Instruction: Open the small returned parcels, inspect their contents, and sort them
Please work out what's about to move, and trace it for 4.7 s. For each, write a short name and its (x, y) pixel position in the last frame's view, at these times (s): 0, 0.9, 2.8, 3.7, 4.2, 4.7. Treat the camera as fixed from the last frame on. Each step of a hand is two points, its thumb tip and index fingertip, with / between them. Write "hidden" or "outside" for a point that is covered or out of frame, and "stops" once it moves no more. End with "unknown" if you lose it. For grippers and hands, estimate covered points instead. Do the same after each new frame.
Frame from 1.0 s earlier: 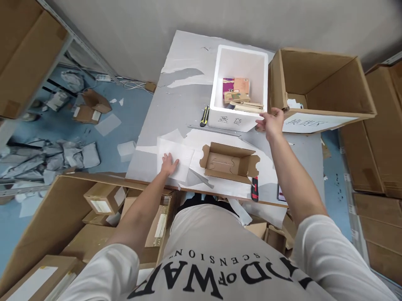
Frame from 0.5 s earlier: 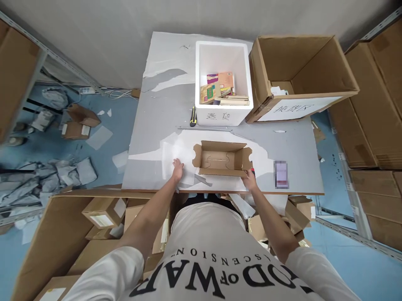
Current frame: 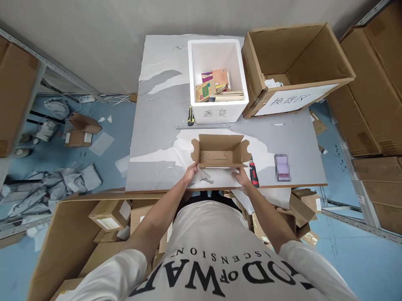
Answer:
small brown cardboard box with loose flaps: (220, 151) (224, 158) (218, 161) stops
translucent white packing sheet: (187, 156) (200, 169) (201, 177) (205, 177) (208, 179) (209, 180)
red and black utility knife: (254, 173) hidden (228, 152) (238, 162) (260, 169) (259, 157)
right hand: (232, 172)/(232, 164) (244, 162)/(240, 156) (237, 162)/(234, 150) (252, 165)/(235, 162) (281, 174)/(257, 169) (262, 169)/(263, 159)

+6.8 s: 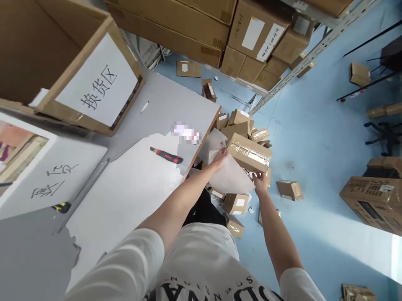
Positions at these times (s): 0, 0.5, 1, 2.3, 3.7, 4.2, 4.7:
small brown cardboard box with loose flaps: (249, 154) (240, 149) hidden hidden hidden hidden hidden
right hand: (253, 176)/(256, 164) (243, 165)/(257, 153) (163, 162)/(163, 140) outside outside outside outside

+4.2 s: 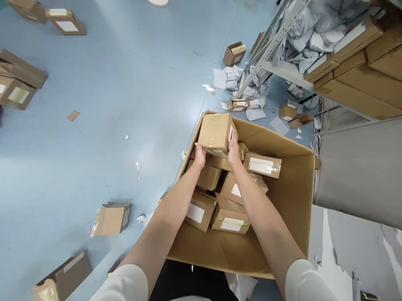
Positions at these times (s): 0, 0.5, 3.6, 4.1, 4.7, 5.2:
taped brown parcel with white labels: (217, 135) (242, 160) hidden hidden outside outside
left hand: (192, 144)/(206, 137) (221, 189)/(230, 162) unknown
right hand: (233, 141)/(234, 129) (276, 188)/(261, 164) unknown

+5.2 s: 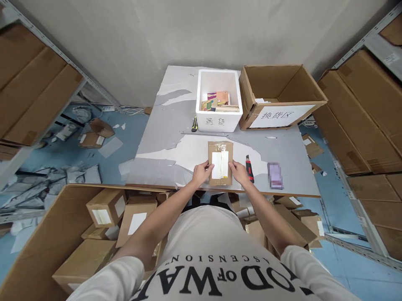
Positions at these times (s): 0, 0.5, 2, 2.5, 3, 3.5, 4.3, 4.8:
left hand: (213, 166)/(212, 163) (213, 162)/(212, 166) (199, 155)/(200, 153) (197, 164)/(196, 165) (194, 170)/(195, 163) (198, 171)/(197, 163) (197, 162)/(197, 158) (201, 162)/(201, 161)
right hand: (230, 163)/(227, 165) (227, 160)/(224, 164) (240, 157)/(236, 161) (234, 150)/(229, 156) (232, 175)/(235, 166) (229, 176)/(231, 167) (232, 167)/(231, 172) (230, 159)/(232, 169)

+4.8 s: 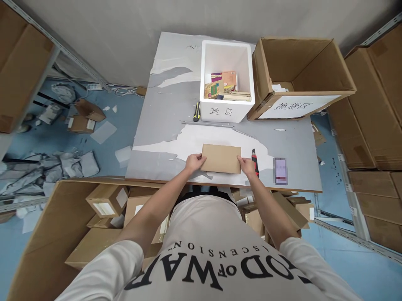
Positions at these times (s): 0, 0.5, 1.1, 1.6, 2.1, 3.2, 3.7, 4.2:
left hand: (205, 158)/(205, 156) (203, 158)/(203, 155) (203, 170)/(204, 164) (203, 159)/(201, 158) (205, 160)/(202, 155) (201, 159)/(201, 158) (208, 162)/(205, 157) (202, 176)/(202, 168)
right hand: (238, 155)/(238, 166) (243, 158)/(239, 160) (237, 173)/(235, 173) (241, 162)/(240, 167) (240, 158)/(240, 164) (241, 166)/(237, 167) (240, 159)/(237, 164) (238, 180)/(238, 168)

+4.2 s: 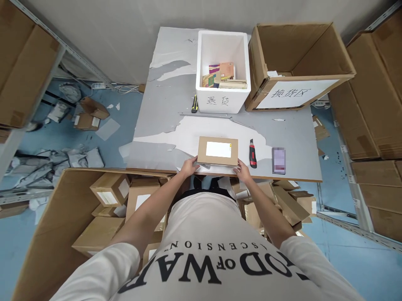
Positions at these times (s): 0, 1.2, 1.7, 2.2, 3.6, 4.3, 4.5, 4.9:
red and black utility knife: (252, 154) (252, 154) (253, 150) (231, 134) (251, 150) (254, 157) stops
left hand: (200, 165)/(200, 157) (209, 149)/(204, 141) (217, 165)/(219, 152) (218, 169)/(219, 153) (217, 169)/(220, 153) (221, 160)/(220, 137) (221, 159)/(219, 136) (221, 157)/(220, 136)
right hand: (235, 168)/(235, 158) (235, 144)/(234, 148) (248, 156)/(254, 153) (237, 144)/(233, 134) (264, 154)/(247, 148) (253, 164)/(253, 154) stops

